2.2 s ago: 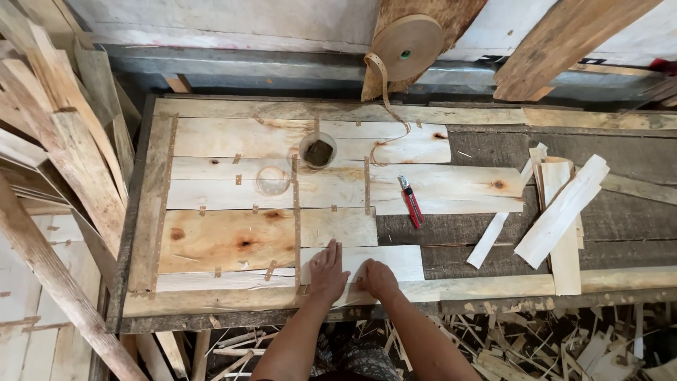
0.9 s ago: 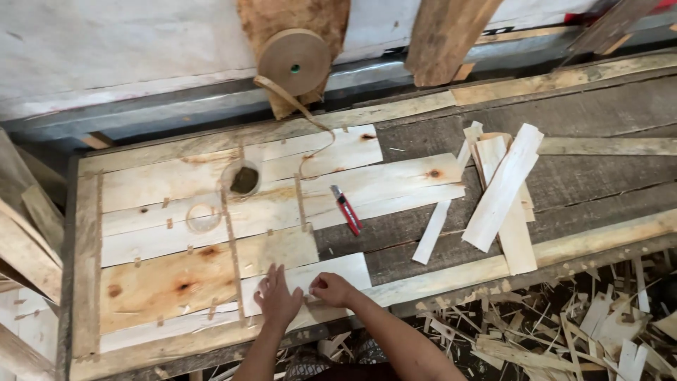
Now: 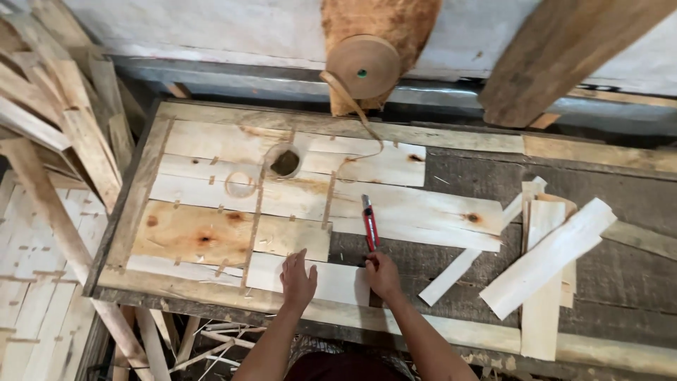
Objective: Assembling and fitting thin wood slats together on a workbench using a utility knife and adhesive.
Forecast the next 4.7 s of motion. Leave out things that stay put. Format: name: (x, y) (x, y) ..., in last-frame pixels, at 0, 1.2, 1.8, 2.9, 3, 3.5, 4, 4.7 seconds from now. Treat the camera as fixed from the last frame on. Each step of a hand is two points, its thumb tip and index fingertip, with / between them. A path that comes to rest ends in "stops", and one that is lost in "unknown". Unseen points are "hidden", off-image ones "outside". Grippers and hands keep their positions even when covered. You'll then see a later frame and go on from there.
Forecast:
clear plastic cup with sponge: (282, 162) (288, 174) (353, 216) (418, 247) stops
curled piece of brown tape: (240, 185) (240, 185) (304, 227) (366, 257) (365, 258) (372, 272) stops
wide white wood slat: (548, 258) (548, 258) (548, 258) (548, 258) (548, 258) (553, 262) (545, 243) (492, 257)
narrow white wood strip: (457, 269) (457, 269) (457, 269) (457, 269) (457, 269) (457, 269) (472, 262) (436, 288)
left hand: (315, 268)/(304, 250) (268, 215)/(267, 202) (328, 252)/(331, 247) (400, 266)/(398, 261) (400, 264)/(398, 261) (434, 268)/(426, 268) (479, 277)/(471, 276) (486, 278)/(481, 274)
right hand: (368, 262)/(370, 257) (290, 193)/(295, 185) (354, 235)/(360, 232) (429, 271)/(431, 256) (430, 271)/(432, 254) (486, 273)/(506, 269) (519, 278)/(565, 258) (552, 270)/(577, 270)

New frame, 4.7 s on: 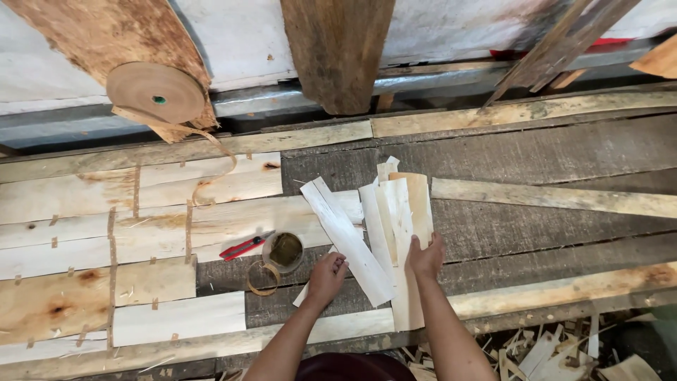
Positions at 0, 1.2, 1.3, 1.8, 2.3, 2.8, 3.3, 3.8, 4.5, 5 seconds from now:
long cream wood slat: (403, 254) (407, 243) (418, 234) (375, 212) (343, 203) (317, 195) (332, 160) (343, 153) stops
left hand: (347, 263)/(344, 260) (339, 254)/(330, 251) (340, 254)/(333, 253) (347, 237)/(347, 234) (325, 230)/(329, 227) (310, 203)/(318, 205) (299, 184)/(297, 181) (294, 181)/(280, 164) (295, 183)/(290, 173) (292, 183)/(291, 167)
right hand: (414, 237)/(436, 231) (414, 232)/(412, 233) (428, 225)/(426, 225) (394, 207)/(394, 203) (351, 220)/(352, 215) (353, 203)/(350, 193) (336, 180)/(345, 144) (355, 168)/(350, 135) (358, 163)/(358, 147) (394, 146)/(407, 133)

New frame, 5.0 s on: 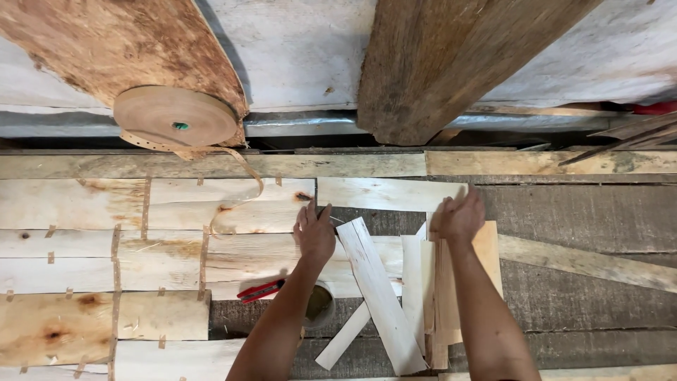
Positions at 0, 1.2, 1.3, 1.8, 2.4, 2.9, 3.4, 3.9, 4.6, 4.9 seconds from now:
long cream wood slat: (391, 195) (388, 194) (388, 193) (388, 199) (397, 202) (400, 196) (406, 184) (388, 240) (346, 230) (317, 241)
wide white wood slat: (379, 295) (379, 295) (379, 295) (379, 295) (379, 295) (379, 295) (379, 295) (379, 295) (386, 326) (386, 294)
left hand: (329, 225)/(329, 205) (323, 224)/(328, 200) (324, 221)/(329, 200) (325, 218)/(327, 200) (321, 197)/(308, 185) (345, 206)/(329, 186) (357, 228)/(354, 220) (375, 284)/(371, 288) (327, 260)/(333, 256) (299, 270)/(305, 270)
right hand: (451, 196)/(469, 183) (455, 199)/(465, 184) (458, 200)/(466, 185) (445, 223)/(450, 197) (472, 194)/(477, 189) (482, 192)/(483, 182) (520, 192)/(489, 188) (408, 237)/(406, 230) (368, 268)/(377, 242) (366, 287)/(371, 261)

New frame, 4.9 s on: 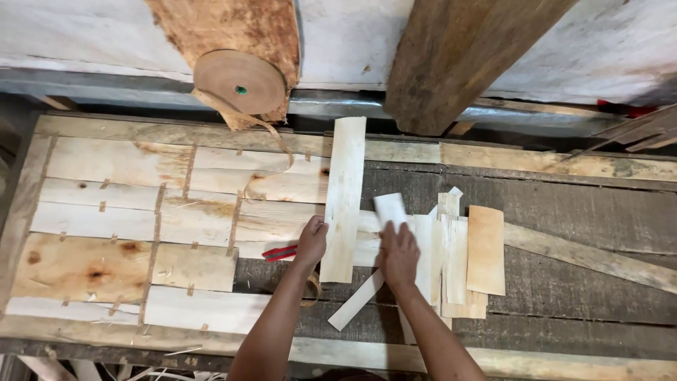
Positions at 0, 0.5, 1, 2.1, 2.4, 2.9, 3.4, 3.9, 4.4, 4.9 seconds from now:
red utility knife: (280, 253) (280, 253) (306, 246) (287, 245) stops
clear plastic cup with sponge: (340, 264) (342, 268) (374, 255) stops
long cream wood slat: (343, 200) (300, 212) (276, 214) (331, 203) (368, 189) (389, 179) (400, 171) stops
left hand: (326, 223)/(330, 225) (285, 235)/(291, 236) (266, 241)/(269, 241) (279, 218)/(273, 205) (296, 201)/(298, 200) (326, 179)/(324, 175) (340, 171)/(330, 160) (338, 175)/(329, 159) (342, 177)/(335, 164) (344, 176)/(333, 162)
right hand: (383, 244)/(389, 223) (363, 258)/(357, 248) (315, 252)/(313, 242) (338, 214)/(338, 223) (377, 200)/(374, 205) (397, 188)/(399, 179) (387, 185)/(395, 163) (397, 179)/(405, 167) (432, 195)/(459, 177) (439, 203)/(452, 190)

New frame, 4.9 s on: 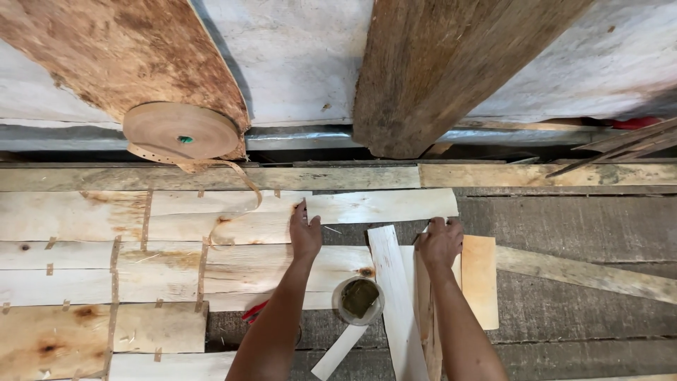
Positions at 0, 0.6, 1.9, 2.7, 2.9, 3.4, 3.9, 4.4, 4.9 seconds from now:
left hand: (318, 216)/(304, 200) (315, 219)/(301, 202) (307, 225)/(304, 209) (313, 231)/(311, 214) (319, 232)/(312, 214) (330, 223)/(331, 205) (344, 219)/(335, 204) (347, 220)/(349, 195) (348, 220)/(348, 194)
right hand: (422, 237)/(435, 222) (409, 221)/(416, 207) (363, 233)/(357, 201) (370, 230)/(358, 198) (371, 229)/(358, 201) (369, 223)/(356, 202) (402, 220)/(418, 207) (407, 224)/(422, 212) (382, 211)/(401, 187)

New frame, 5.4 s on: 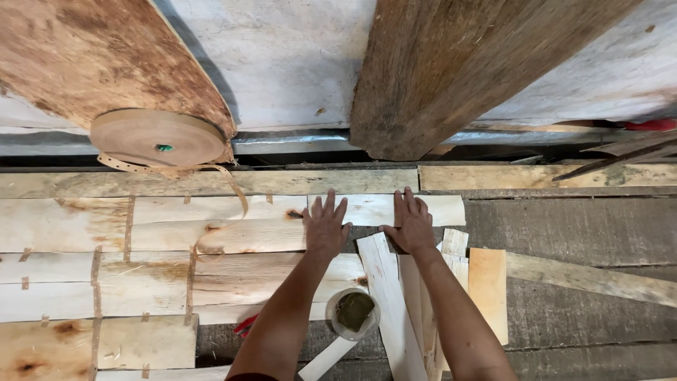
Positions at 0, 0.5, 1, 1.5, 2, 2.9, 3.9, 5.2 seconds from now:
left hand: (350, 224)/(344, 198) (352, 224)/(345, 198) (351, 222)/(344, 196) (350, 222)/(344, 196) (352, 223)/(342, 194) (351, 214)/(340, 187) (362, 220)/(349, 187) (317, 207)/(322, 176)
right hand: (379, 229)/(401, 192) (389, 226)/(402, 197) (444, 212)/(460, 200) (443, 212)/(458, 199) (378, 210)/(383, 188) (373, 212)/(385, 188) (430, 211)/(461, 200) (345, 213)/(357, 188)

